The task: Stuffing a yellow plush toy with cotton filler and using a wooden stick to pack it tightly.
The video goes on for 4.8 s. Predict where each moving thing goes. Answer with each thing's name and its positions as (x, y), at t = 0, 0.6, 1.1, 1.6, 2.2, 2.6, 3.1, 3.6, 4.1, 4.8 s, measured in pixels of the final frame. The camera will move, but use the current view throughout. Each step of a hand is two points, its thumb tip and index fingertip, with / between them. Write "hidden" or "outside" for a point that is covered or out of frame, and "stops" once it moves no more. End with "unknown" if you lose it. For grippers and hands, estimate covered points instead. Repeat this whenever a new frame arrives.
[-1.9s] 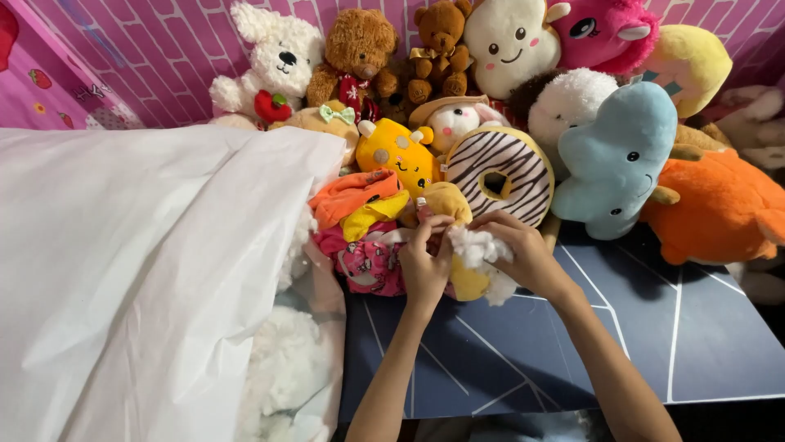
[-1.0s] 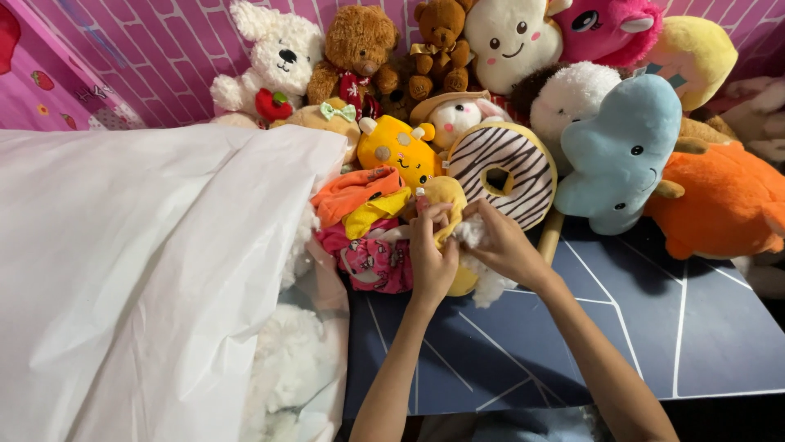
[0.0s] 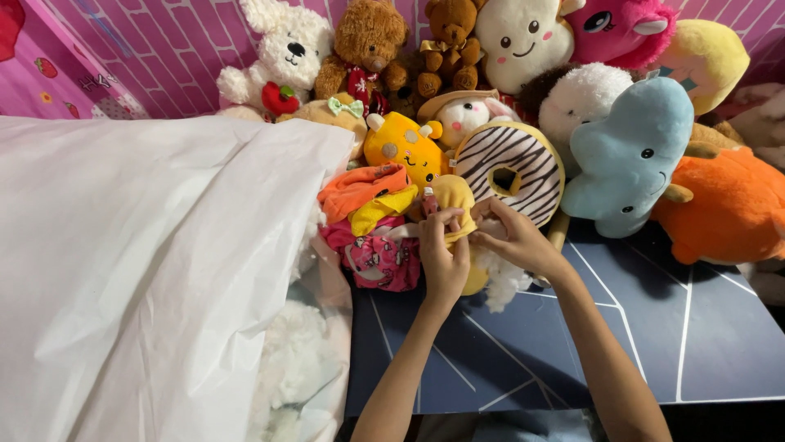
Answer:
yellow plush toy with pink front: (457, 228) (463, 231) (466, 232) (471, 228) (467, 228) (469, 229) (469, 227) (476, 228) (472, 229) (466, 227)
clump of white cotton filler: (500, 270) (523, 271) (523, 271) (523, 271) (523, 271) (523, 271) (523, 271) (527, 236) (547, 226) (501, 221)
left hand: (458, 233)/(461, 213) (460, 230)/(456, 208) (463, 226)/(458, 210) (475, 223)/(478, 222) (473, 237)/(448, 194) (471, 236)/(457, 198) (464, 232)/(458, 223) (468, 229)/(464, 224) (467, 224)/(468, 227) (469, 228)/(470, 227)
right hand: (470, 235)/(473, 221) (483, 233)/(487, 223) (505, 229)/(502, 214) (473, 227)/(485, 216) (485, 224)/(484, 198) (483, 215)/(484, 203) (521, 252)/(524, 231) (502, 276)/(500, 268) (523, 243)/(523, 228) (490, 233)/(479, 205)

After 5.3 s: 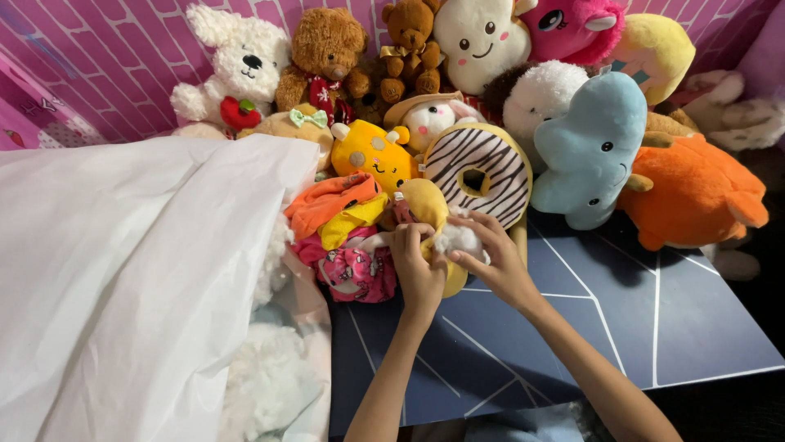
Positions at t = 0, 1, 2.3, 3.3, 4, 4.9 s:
clump of white cotton filler: (460, 242) (459, 245) (455, 247) (467, 258) hidden (480, 271)
left hand: (437, 253)/(431, 239) (429, 240)/(433, 241) (426, 249)/(424, 248) (430, 246)/(425, 242) (448, 249)/(444, 251) (437, 244)/(431, 245)
right hand: (449, 252)/(451, 216) (446, 239)/(447, 230) (454, 234)/(442, 215) (443, 232)/(443, 236) (457, 231)/(460, 219) (449, 235)/(449, 224)

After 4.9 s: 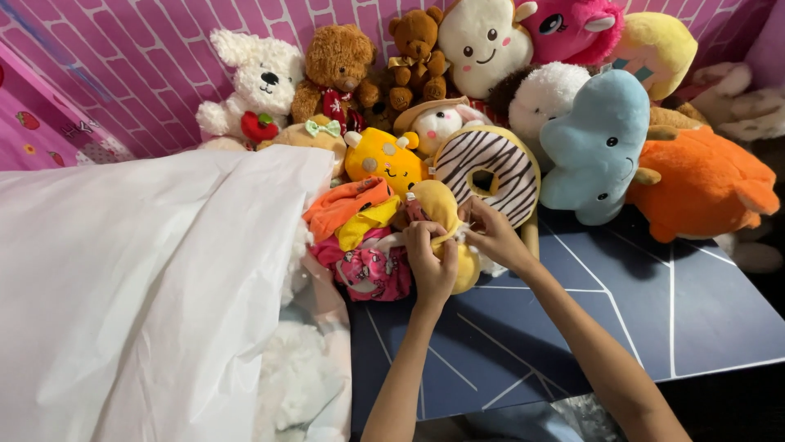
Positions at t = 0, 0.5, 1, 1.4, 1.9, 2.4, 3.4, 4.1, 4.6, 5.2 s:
clump of white cotton filler: (489, 263) (486, 256) (491, 261) (491, 261) (491, 261) (491, 261) (491, 261) (491, 261) (481, 263) (469, 230)
left hand: (448, 239)/(442, 240) (446, 237)/(445, 240) (446, 236)/(444, 238) (444, 236)/(441, 236) (440, 233)/(439, 233) (443, 228)/(440, 229) (447, 220)/(445, 222) (436, 226)/(433, 220) (440, 228)/(436, 223) (433, 222)/(437, 228)
right hand: (459, 232)/(459, 221) (464, 236)/(461, 225) (456, 232)/(460, 222) (454, 237)/(458, 228) (451, 232)/(457, 223) (449, 229)/(463, 224) (452, 223)/(448, 193) (478, 241)/(471, 199) (489, 274)/(476, 267) (465, 238)/(460, 226)

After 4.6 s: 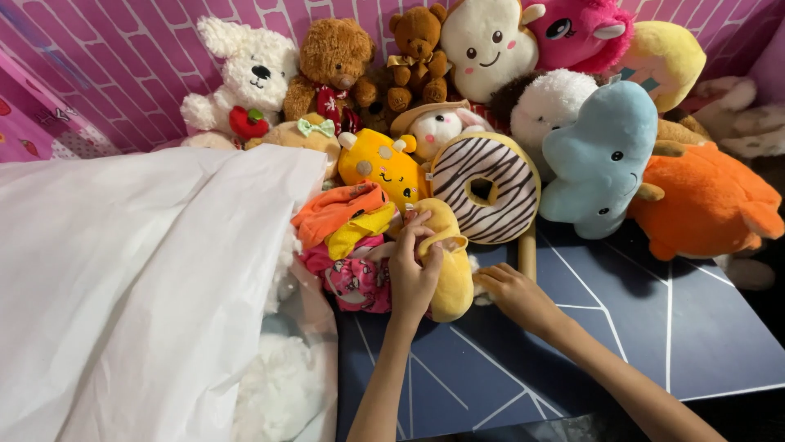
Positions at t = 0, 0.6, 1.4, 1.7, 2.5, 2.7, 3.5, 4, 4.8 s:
clump of white cotton filler: (480, 282) (472, 256) (459, 247) (460, 249) (447, 260) (447, 255) (443, 248) (445, 247) (448, 245)
left hand: (438, 243)/(434, 237) (430, 237)/(435, 243) (434, 255)/(427, 249) (432, 257)/(426, 250) (438, 255)/(431, 247) (435, 256)/(431, 247) (422, 252)/(417, 259) (435, 254)/(430, 263) (428, 247)/(428, 253)
right hand: (486, 289)/(473, 281) (464, 254)/(459, 242) (458, 258)/(447, 229) (482, 249)/(467, 239) (462, 266)/(440, 253) (464, 259)/(451, 255) (446, 254)/(445, 233) (438, 228)/(441, 225) (452, 242)/(445, 228)

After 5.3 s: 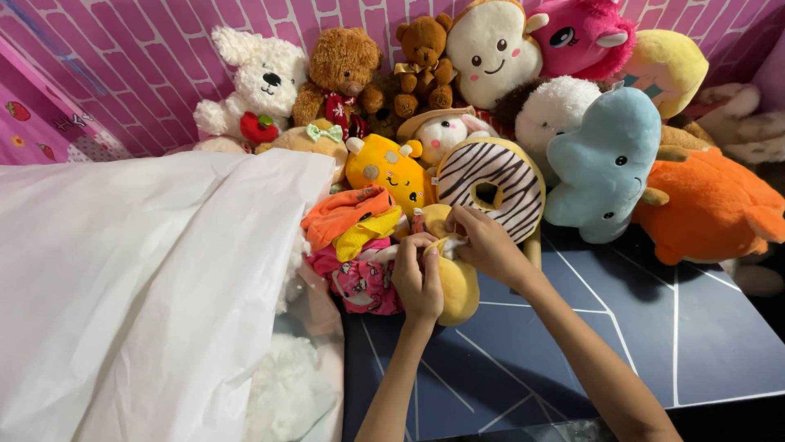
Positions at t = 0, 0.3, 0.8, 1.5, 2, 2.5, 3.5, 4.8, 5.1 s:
right hand: (460, 250)/(454, 233) (447, 247)/(448, 231) (445, 247)/(454, 236) (452, 251)/(450, 239) (451, 247)/(457, 236) (458, 241)/(444, 215) (450, 248)/(442, 218) (448, 231)/(445, 213) (456, 249)/(445, 221)

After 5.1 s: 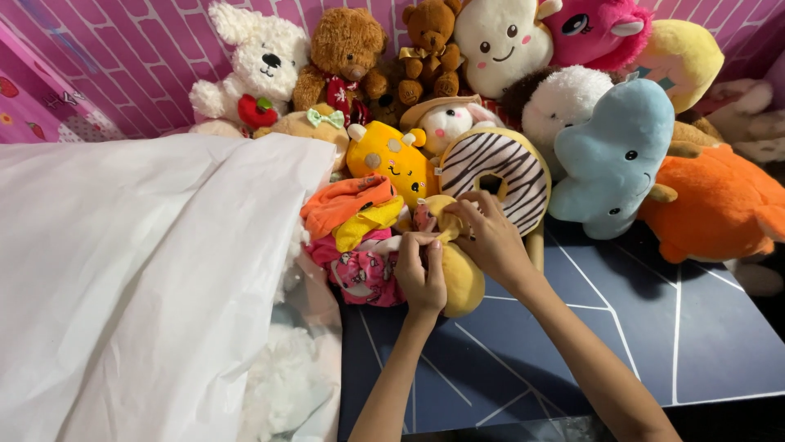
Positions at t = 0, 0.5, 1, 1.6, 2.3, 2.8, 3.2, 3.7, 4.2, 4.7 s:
left hand: (434, 237)/(436, 243) (437, 233)/(438, 240) (431, 236)/(431, 243) (429, 238)/(427, 219) (422, 248)/(420, 217) (409, 338)/(394, 293) outside/(318, 403) (265, 400)/(270, 370) (308, 386)/(298, 356) (309, 361)/(271, 335)
right hand: (461, 241)/(451, 213) (456, 241)/(447, 213) (454, 234)/(447, 214) (494, 240)/(483, 220) (510, 248)/(501, 219) (521, 268)/(513, 228) (375, 387)/(358, 370) (282, 372)/(271, 355) (299, 306)/(301, 256) (259, 284)/(257, 251)

